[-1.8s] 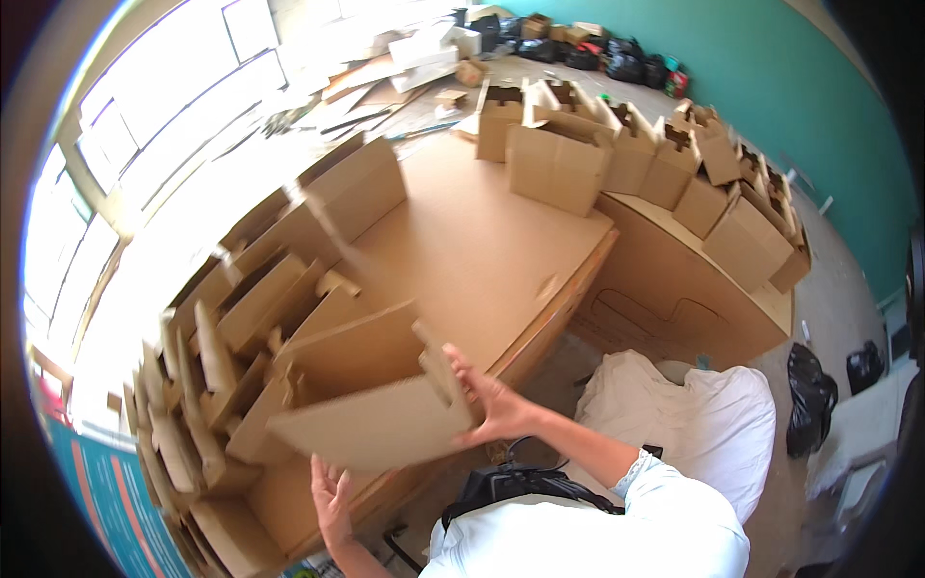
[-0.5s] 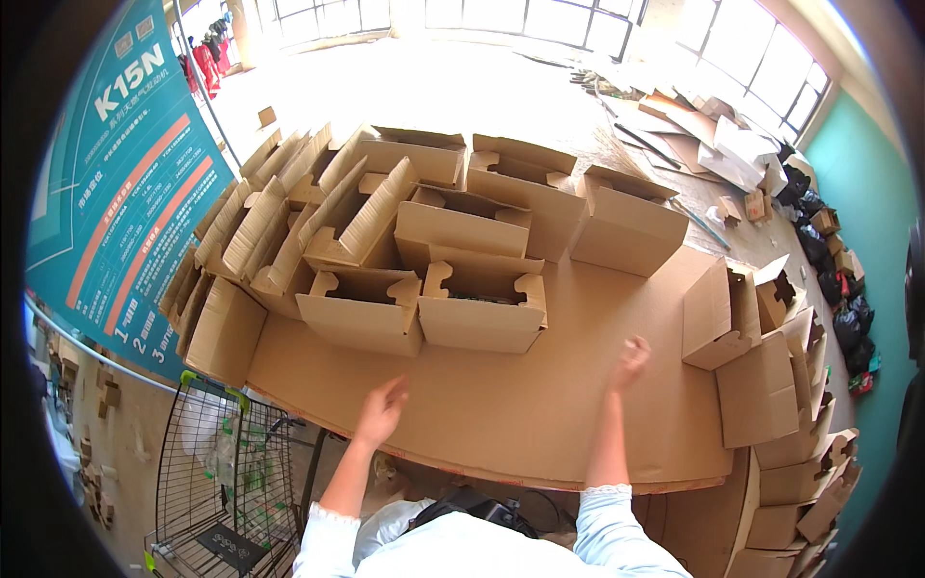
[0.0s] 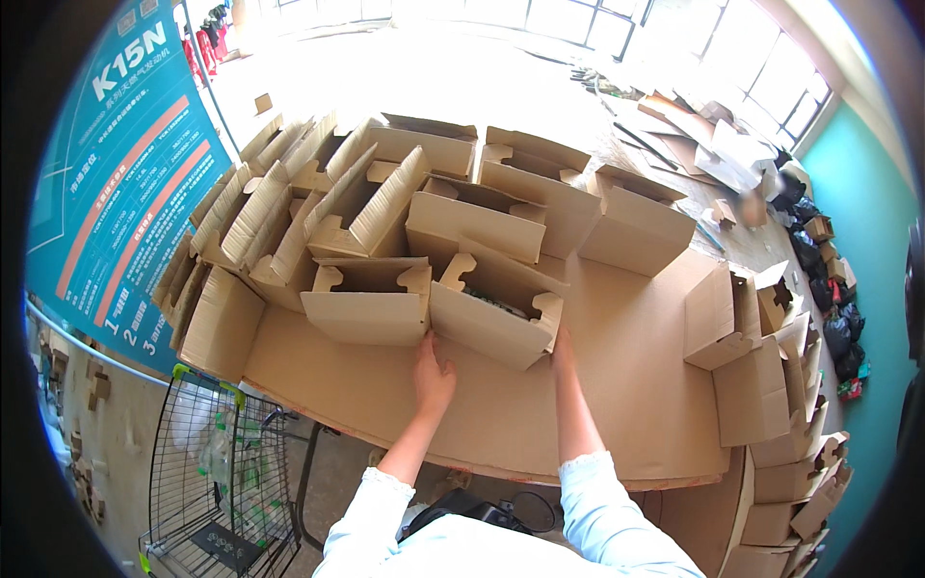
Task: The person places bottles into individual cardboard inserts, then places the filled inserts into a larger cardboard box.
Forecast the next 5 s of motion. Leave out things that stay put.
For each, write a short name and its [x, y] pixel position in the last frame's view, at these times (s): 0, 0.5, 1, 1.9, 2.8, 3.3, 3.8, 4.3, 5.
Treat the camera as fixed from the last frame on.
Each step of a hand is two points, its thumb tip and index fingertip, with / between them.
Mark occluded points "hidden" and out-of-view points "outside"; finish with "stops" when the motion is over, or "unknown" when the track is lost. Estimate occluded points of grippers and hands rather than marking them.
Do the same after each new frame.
open brown cardboard box: [496, 306] [495, 319] [541, 356] [500, 426] [159, 482] [183, 467] [159, 461] [278, 451] [739, 416]
bottle with green label: [496, 302] [490, 313] [536, 353] [511, 415] hidden hidden hidden hidden hidden
left hand: [449, 364]/[427, 330] [465, 349]/[437, 322] [458, 382]/[460, 353] [426, 412]/[444, 391] [187, 511]/[194, 495] [201, 479]/[227, 480] [200, 503]/[208, 488] [261, 482]/[265, 451] [496, 476]/[502, 438]
right hand: [559, 314]/[544, 309] [557, 354]/[547, 344] [588, 382]/[576, 371] [579, 422]/[570, 413] [211, 465]/[234, 456] [212, 434]/[244, 455] [203, 474]/[217, 432] [354, 532]/[382, 453] [696, 445]/[723, 444]

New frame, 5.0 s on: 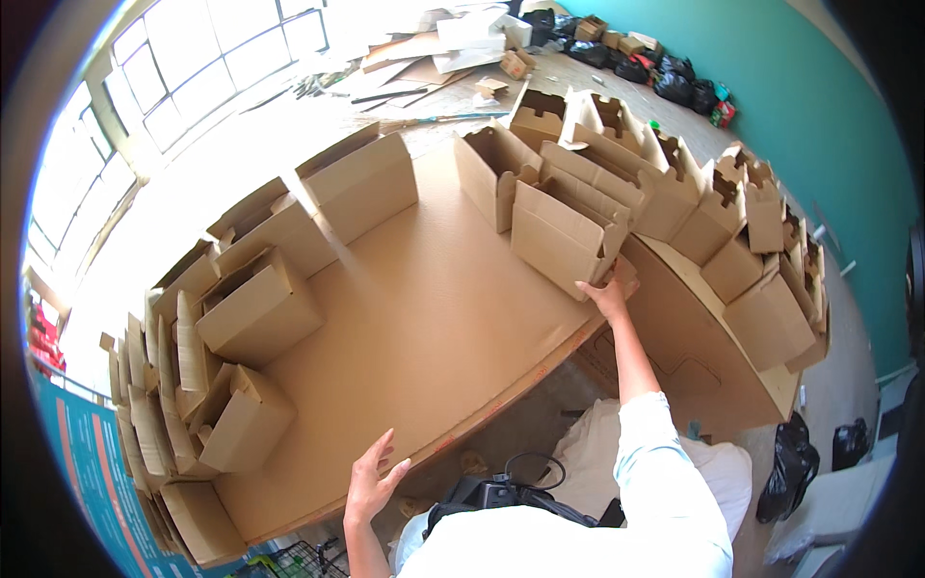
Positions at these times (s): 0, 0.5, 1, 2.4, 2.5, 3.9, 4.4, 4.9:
open brown cardboard box: [243, 419] [243, 419] [267, 409] outside outside outside [275, 551] [538, 305]
left hand: [408, 464]/[389, 433] [331, 496]/[320, 483] [243, 451]/[245, 441] outside outside outside outside/[282, 569] [398, 456]/[369, 412]
right hand: [576, 284]/[603, 259] [507, 335]/[508, 329] [304, 361]/[303, 361] outside/[274, 555] outside/[275, 562] outside [354, 566]/[308, 501] [557, 369]/[594, 322]

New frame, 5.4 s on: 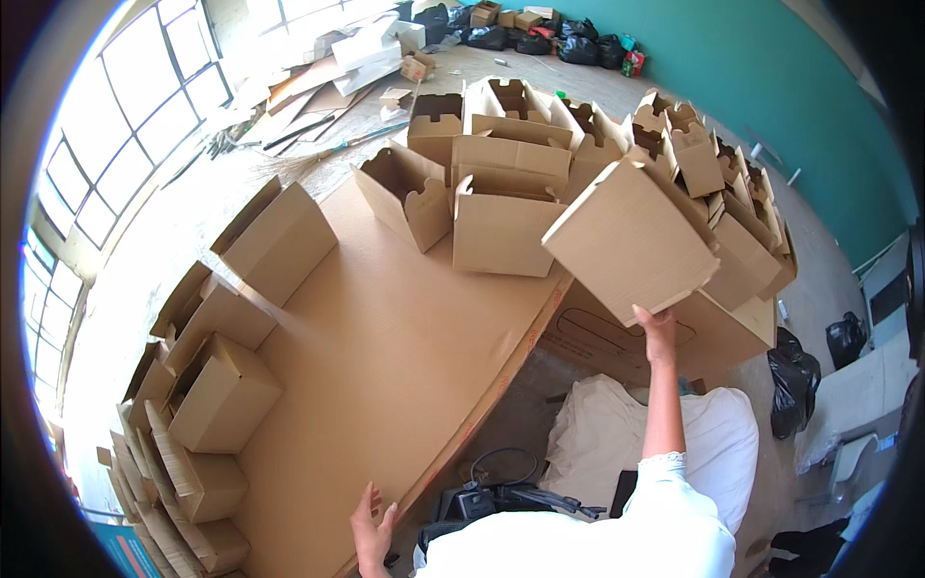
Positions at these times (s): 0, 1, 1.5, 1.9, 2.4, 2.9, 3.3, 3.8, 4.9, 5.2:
open brown cardboard box: [632, 243] [529, 74] [538, 86] [548, 87] stops
open brown cardboard box: [224, 393] [224, 393] [224, 393] [224, 393] [233, 401] [329, 464] [318, 463] outside outside outside
bottle with green label: hidden hidden hidden hidden hidden [351, 442] [324, 421] [321, 532] hidden hidden
left hand: [393, 508]/[370, 483] [396, 512]/[373, 490] [380, 512]/[356, 489] [260, 436]/[236, 423] [273, 464]/[242, 451] [342, 541]/[331, 529] [306, 506]/[298, 497] outside outside outside
right hand: [634, 309]/[651, 283] [507, 118]/[570, 107] [538, 100]/[566, 91] [316, 312]/[315, 309] [299, 336]/[303, 342] [380, 395]/[374, 393] [364, 394]/[357, 397] [353, 478]/[348, 474] outside outside

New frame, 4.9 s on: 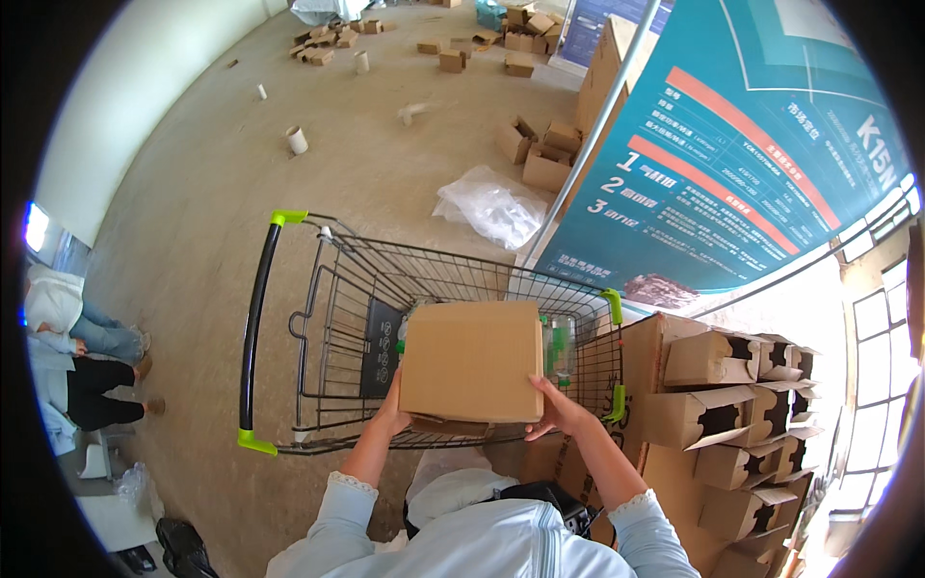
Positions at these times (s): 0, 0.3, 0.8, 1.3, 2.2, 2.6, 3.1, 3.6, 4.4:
open brown cardboard box: [471, 364] [446, 371] [449, 368] [563, 421] hidden hidden hidden hidden hidden
left hand: [403, 363]/[424, 367] [382, 357]/[399, 374] [356, 371]/[363, 377] [410, 366]/[433, 348] outside outside outside outside outside
right hand: [534, 378]/[517, 390] [511, 371]/[491, 404] [515, 391]/[486, 407] [535, 521]/[622, 458] outside unknown

